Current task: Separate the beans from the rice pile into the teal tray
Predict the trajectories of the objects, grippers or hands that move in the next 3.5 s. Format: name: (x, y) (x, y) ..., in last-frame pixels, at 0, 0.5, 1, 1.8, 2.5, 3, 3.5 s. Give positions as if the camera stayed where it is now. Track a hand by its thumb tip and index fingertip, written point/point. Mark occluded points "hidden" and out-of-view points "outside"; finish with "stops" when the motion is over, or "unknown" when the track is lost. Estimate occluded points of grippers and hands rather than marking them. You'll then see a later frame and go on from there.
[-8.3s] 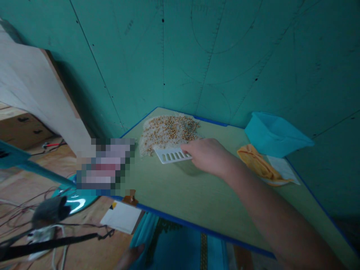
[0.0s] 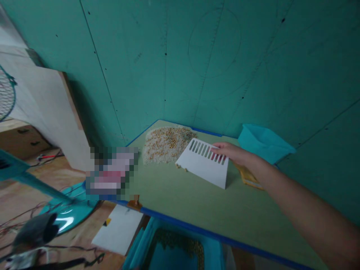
white slotted plastic scraper: (204, 162) (193, 172) (184, 196) (180, 198) stops
teal tray with beans: hidden hidden (158, 253) (174, 264) outside outside outside
right hand: (209, 150)/(208, 152) (196, 160)/(197, 162) (189, 179)/(192, 182) (192, 192)/(194, 190) (191, 200)/(193, 197) stops

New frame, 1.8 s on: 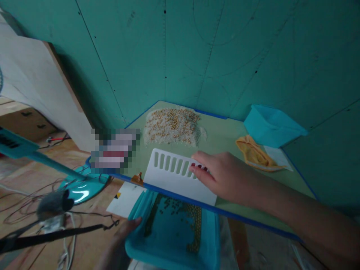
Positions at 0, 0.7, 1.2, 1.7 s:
teal tray with beans: (174, 229) (176, 238) (179, 239) (183, 245)
left hand: (142, 217)/(146, 204) (147, 228)/(153, 214) (149, 234)/(150, 227) (144, 237)/(145, 243)
right hand: (192, 170)/(195, 169) (191, 177)/(193, 175) stops

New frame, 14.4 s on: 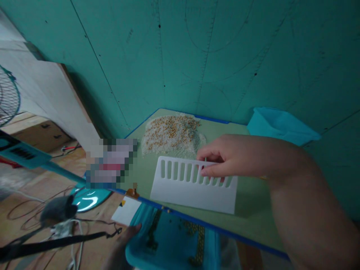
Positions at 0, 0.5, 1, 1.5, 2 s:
white slotted plastic scraper: (195, 184) (193, 140) (189, 144) (188, 152) (192, 169)
right hand: (206, 174)/(210, 177) (200, 135)/(198, 138) (195, 138)/(198, 142) (195, 144)/(195, 147) (199, 162)/(203, 166)

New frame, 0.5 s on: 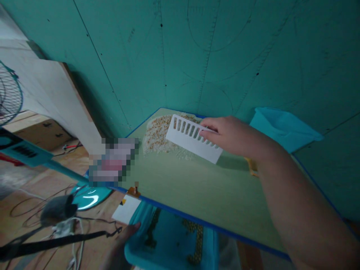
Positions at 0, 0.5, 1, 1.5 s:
white slotted plastic scraper: (195, 139) (190, 143) (189, 151) (194, 167)
right hand: (201, 134)/(200, 137) (196, 137)/(199, 141) (196, 143)/(196, 146) (200, 161)/(204, 164)

